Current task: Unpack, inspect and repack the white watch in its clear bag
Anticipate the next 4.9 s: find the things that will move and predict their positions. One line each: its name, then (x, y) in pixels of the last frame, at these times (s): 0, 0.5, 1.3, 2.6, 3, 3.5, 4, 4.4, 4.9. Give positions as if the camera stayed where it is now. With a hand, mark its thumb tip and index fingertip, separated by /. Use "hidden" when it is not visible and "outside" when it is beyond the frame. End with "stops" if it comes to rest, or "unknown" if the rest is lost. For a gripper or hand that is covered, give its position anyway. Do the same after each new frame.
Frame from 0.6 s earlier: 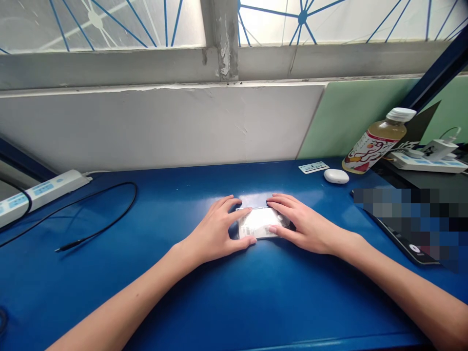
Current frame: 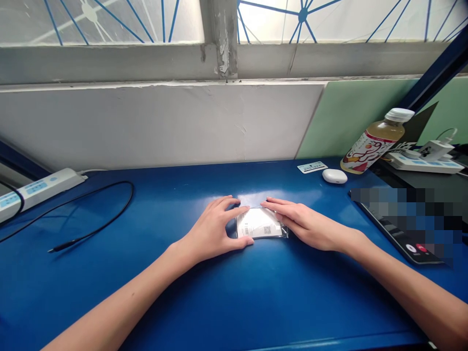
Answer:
clear plastic bag with white label: (261, 222) (261, 224) (257, 220) (254, 221) (253, 220) (251, 219) (253, 223) (234, 219) (234, 219)
white wristwatch: hidden hidden hidden (277, 217) (282, 216) (287, 202) (302, 173) (296, 199) (251, 184)
left hand: (252, 244)/(249, 210) (252, 243)/(249, 210) (254, 239)/(246, 211) (248, 237)/(245, 209) (248, 236)/(246, 210) (244, 230)/(244, 213) (249, 232)/(242, 201) (262, 244)/(263, 210) (259, 215)/(265, 240)
right hand: (278, 218)/(260, 206) (282, 216)/(261, 208) (282, 216)/(267, 209) (273, 230)/(265, 213) (277, 228)/(269, 217) (292, 199)/(282, 198) (305, 176)/(293, 178) (282, 211)/(279, 205) (247, 168)/(236, 181)

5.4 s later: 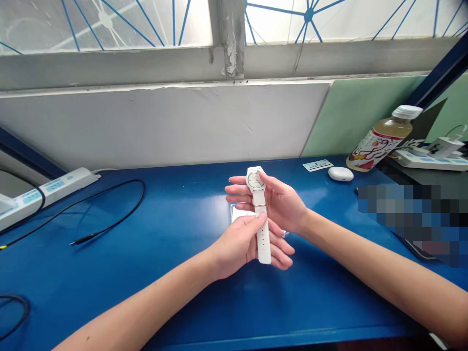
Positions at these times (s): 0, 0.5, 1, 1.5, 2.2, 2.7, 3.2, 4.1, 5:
white wristwatch: (257, 190) (258, 187) (263, 179) (265, 180) (269, 174) (260, 191) (266, 190) (269, 191) (284, 209)
left hand: (273, 210)/(284, 236) (267, 207)/(286, 229) (272, 206)/(279, 211) (268, 201)/(284, 220) (263, 200)/(269, 196) (277, 211)/(282, 213) (274, 205)/(282, 222) (273, 204)/(283, 223) (261, 214)/(269, 198)
right hand: (257, 171)/(232, 179) (261, 168)/(235, 180) (265, 160)/(248, 169) (258, 170)/(242, 173) (273, 153)/(267, 159) (253, 175)/(253, 184) (268, 170)/(266, 180) (261, 170)/(247, 178) (282, 226)/(276, 194)

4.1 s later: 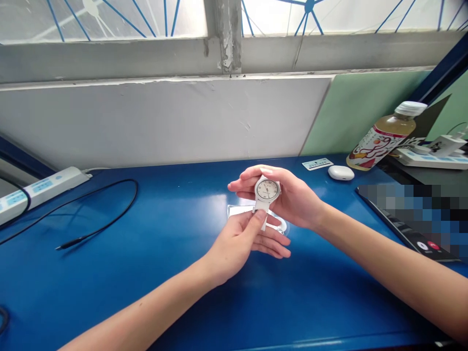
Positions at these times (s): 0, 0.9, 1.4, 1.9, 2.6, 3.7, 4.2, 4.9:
white wristwatch: (267, 192) (283, 212) (288, 206) (288, 214) (284, 211) (279, 215) (276, 214) (273, 214)
left hand: (272, 207)/(282, 226) (259, 216)/(268, 200) (266, 238)/(262, 205) (262, 228)/(259, 210) (263, 230)/(263, 210) stops
right hand: (259, 170)/(244, 179) (281, 229)/(275, 196) (296, 211)/(283, 205) (294, 218)/(282, 209) (298, 221)/(280, 204) (289, 222)/(278, 215) (284, 215)/(279, 215) (284, 219)/(271, 205)

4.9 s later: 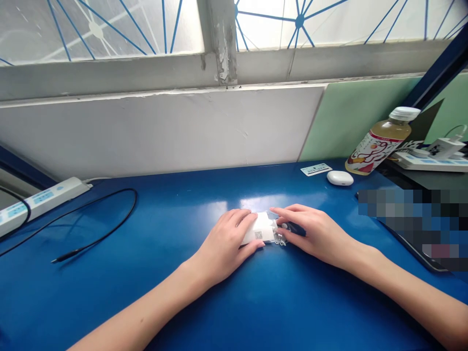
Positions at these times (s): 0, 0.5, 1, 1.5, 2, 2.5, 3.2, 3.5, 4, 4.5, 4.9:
right hand: (283, 227)/(270, 212) (302, 229)/(274, 216) (299, 241)/(264, 212) (301, 218)/(282, 211) (281, 244)/(265, 227) (282, 238)/(268, 231) (284, 237)/(268, 231) (284, 236)/(272, 238) (280, 243)/(265, 236) (279, 242)/(269, 246) (278, 241)/(269, 246)

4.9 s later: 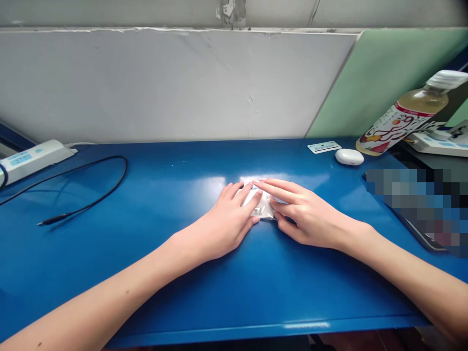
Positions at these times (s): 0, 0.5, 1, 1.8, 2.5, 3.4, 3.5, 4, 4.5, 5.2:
clear plastic bag with white label: (262, 205) (266, 199) (284, 196) (279, 206) (282, 211) (269, 207) (268, 206) stops
white wristwatch: hidden hidden (289, 192) (280, 197) (282, 204) (269, 202) (269, 201) stops
left hand: (259, 217)/(265, 195) (259, 212)/(265, 189) (259, 196)/(273, 193) (254, 193)/(252, 187) (250, 202)/(249, 189) (257, 226)/(252, 182) (257, 225)/(252, 182) stops
right hand: (277, 214)/(267, 220) (286, 200)/(267, 187) (305, 175)/(302, 177) (286, 180)/(280, 176) (293, 204)/(284, 184) (283, 231)/(274, 177) stops

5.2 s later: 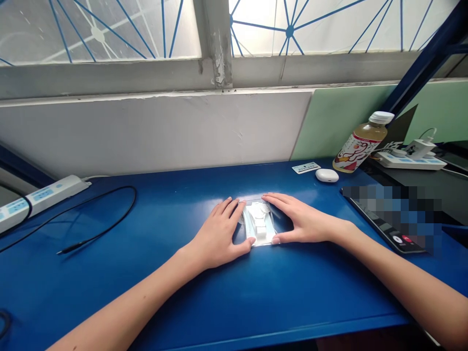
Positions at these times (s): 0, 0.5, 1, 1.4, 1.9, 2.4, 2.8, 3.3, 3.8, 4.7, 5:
clear plastic bag with white label: (259, 222) (258, 220) (254, 220) (255, 216) (255, 214) (257, 219) (258, 221) (257, 222) (257, 223) (253, 223) (253, 220)
left hand: (253, 240)/(247, 203) (251, 236)/(246, 202) (252, 241)/(248, 206) (248, 236)/(243, 204) (244, 221)/(246, 207) (243, 223)/(246, 204) (253, 243)/(251, 207) (251, 241)/(250, 209) (250, 241)/(250, 211) (253, 243)/(250, 209) (254, 235)/(249, 213)
right hand: (274, 244)/(260, 197) (273, 240)/(259, 197) (275, 226)/(264, 202) (277, 234)/(267, 204) (277, 215)/(265, 210) (271, 211)/(268, 206) (271, 211)/(268, 207) (268, 233)/(262, 210) (272, 215)/(259, 210) (272, 222)/(262, 216) (271, 228)/(262, 214)

